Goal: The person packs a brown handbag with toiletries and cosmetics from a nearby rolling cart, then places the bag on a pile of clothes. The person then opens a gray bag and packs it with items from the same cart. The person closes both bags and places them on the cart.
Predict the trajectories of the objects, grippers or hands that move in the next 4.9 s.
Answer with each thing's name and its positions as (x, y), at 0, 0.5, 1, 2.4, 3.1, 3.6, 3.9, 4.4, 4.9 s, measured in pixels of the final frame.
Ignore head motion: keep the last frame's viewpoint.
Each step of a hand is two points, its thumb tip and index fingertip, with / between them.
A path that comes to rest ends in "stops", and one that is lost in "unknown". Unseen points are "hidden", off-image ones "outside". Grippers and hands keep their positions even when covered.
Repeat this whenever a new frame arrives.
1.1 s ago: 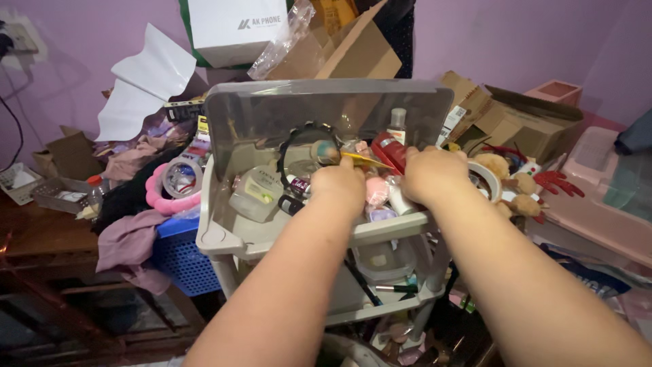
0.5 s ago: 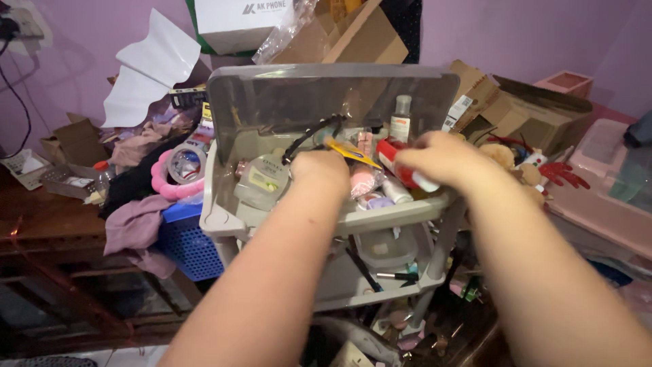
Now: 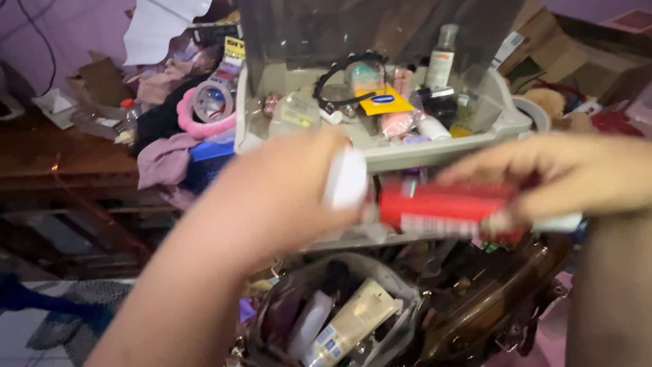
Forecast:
red bottle: (448, 211) (376, 343) (354, 357) (360, 322) stops
small white-lidded jar: (346, 179) (305, 333) (298, 345) hidden hidden hidden hidden hidden hidden
gray patterned handbag: (336, 311) (336, 311) (331, 324) (341, 321) (316, 334) (326, 328) (317, 331) (324, 332) (339, 334)
cream Vaseline tube: (351, 322) (351, 322) (336, 336) (361, 300) hidden hidden hidden hidden (354, 310)
white bottle with black pump: (311, 324) (311, 324) (311, 324) (326, 308) (322, 299) (320, 293) (320, 293) (355, 283) (338, 291)
left hand: (356, 215)/(332, 166) (299, 328)/(310, 317) (287, 303)/(307, 283) (315, 308)/(333, 271) (306, 299)/(312, 289) (296, 328)/(290, 311) (263, 325)/(252, 309) (259, 330)/(254, 322) (323, 311)/(317, 292)
right hand: (488, 222)/(435, 188) (387, 322)/(374, 311) (377, 364)/(349, 306) (396, 303)/(395, 303) (338, 313)/(339, 307) (341, 319)/(344, 275) (338, 320)/(334, 284) (302, 327)/(323, 300) (388, 271)/(394, 267)

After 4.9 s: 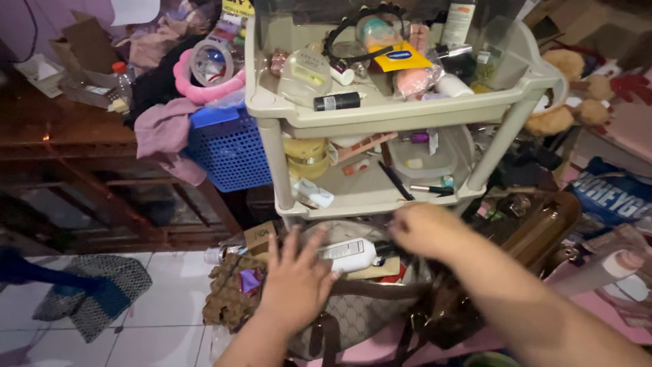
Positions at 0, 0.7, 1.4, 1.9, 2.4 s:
gray patterned handbag: (351, 296) (343, 286) stops
left hand: (333, 275)/(327, 257) (384, 264)/(378, 244) (435, 232)/(428, 224) (422, 234)/(422, 224) (416, 223)/(414, 221)
right hand: (397, 236)/(403, 233) (415, 242)/(421, 237) (438, 223)/(433, 229) (439, 217)/(425, 218) (428, 220)/(419, 222)

